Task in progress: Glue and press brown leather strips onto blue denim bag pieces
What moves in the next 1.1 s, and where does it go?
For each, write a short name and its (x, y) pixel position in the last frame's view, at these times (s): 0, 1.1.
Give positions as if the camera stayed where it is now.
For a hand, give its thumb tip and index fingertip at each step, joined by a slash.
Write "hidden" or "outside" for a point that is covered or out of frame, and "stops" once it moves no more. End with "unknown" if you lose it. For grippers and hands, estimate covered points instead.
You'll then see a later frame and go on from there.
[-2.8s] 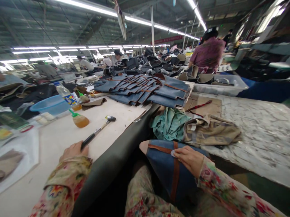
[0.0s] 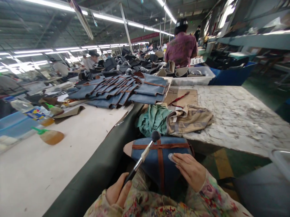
black-handled hammer: (139, 163) (161, 163)
small whitish scraper: (172, 157) (179, 159)
left hand: (129, 182)/(132, 178) (150, 174)/(151, 174)
right hand: (179, 166)/(171, 157) (187, 167)/(179, 158)

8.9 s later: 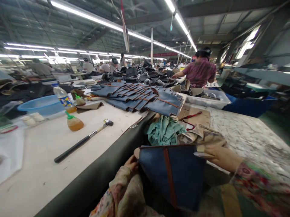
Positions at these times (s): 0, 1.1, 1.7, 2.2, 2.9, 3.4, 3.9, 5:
blue denim piece with brown leather strips: (170, 174) (169, 167) (168, 164) (168, 164) (167, 163) (169, 163) (169, 165) (169, 169)
small whitish scraper: (202, 155) (199, 183) (207, 164) (213, 167) (197, 168) (179, 162) (176, 162) (173, 162)
left hand: (137, 157)/(137, 152) (184, 170)/(188, 162) (192, 167)/(194, 166) (201, 177)/(201, 167) (190, 171)/(192, 164) (172, 164)/(176, 159) (167, 168)/(170, 159) (163, 166)/(165, 157)
right hand: (200, 156)/(203, 159) (201, 188)/(199, 176) (201, 165)/(196, 168) (216, 174)/(211, 165) (202, 179)/(197, 168) (181, 171)/(177, 160) (181, 171)/(175, 162) (177, 167)/(172, 160)

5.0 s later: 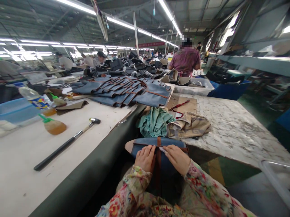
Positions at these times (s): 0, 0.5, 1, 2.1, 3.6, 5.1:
blue denim piece with brown leather strips: (159, 157) (159, 155) (159, 152) (159, 154) (158, 160) (162, 162)
small whitish scraper: (163, 149) (162, 150) (161, 148) (160, 150) (140, 145) (175, 155)
left hand: (154, 155)/(155, 146) (156, 151)/(157, 149) (155, 154)/(158, 147) (153, 154)/(157, 149) (135, 150)/(135, 145) unknown
right hand: (166, 153)/(162, 148) (166, 154)/(162, 149) (166, 152)/(161, 147) (165, 154)/(160, 149) (145, 149)/(139, 147) (180, 162)/(174, 154)

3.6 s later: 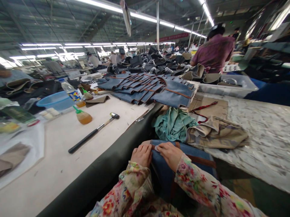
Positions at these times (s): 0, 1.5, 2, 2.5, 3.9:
black-handled hammer: (95, 132) hidden (156, 168) (154, 167) (176, 163)
blue denim piece with brown leather strips: (176, 169) (181, 173) (181, 172) (180, 168) (179, 165)
small whitish scraper: (157, 148) (199, 169) (200, 170) (200, 169) (206, 168)
right hand: (162, 153)/(156, 150) (206, 179)/(197, 167) (207, 180)/(198, 167) (208, 179)/(200, 167) (211, 177)/(205, 164)

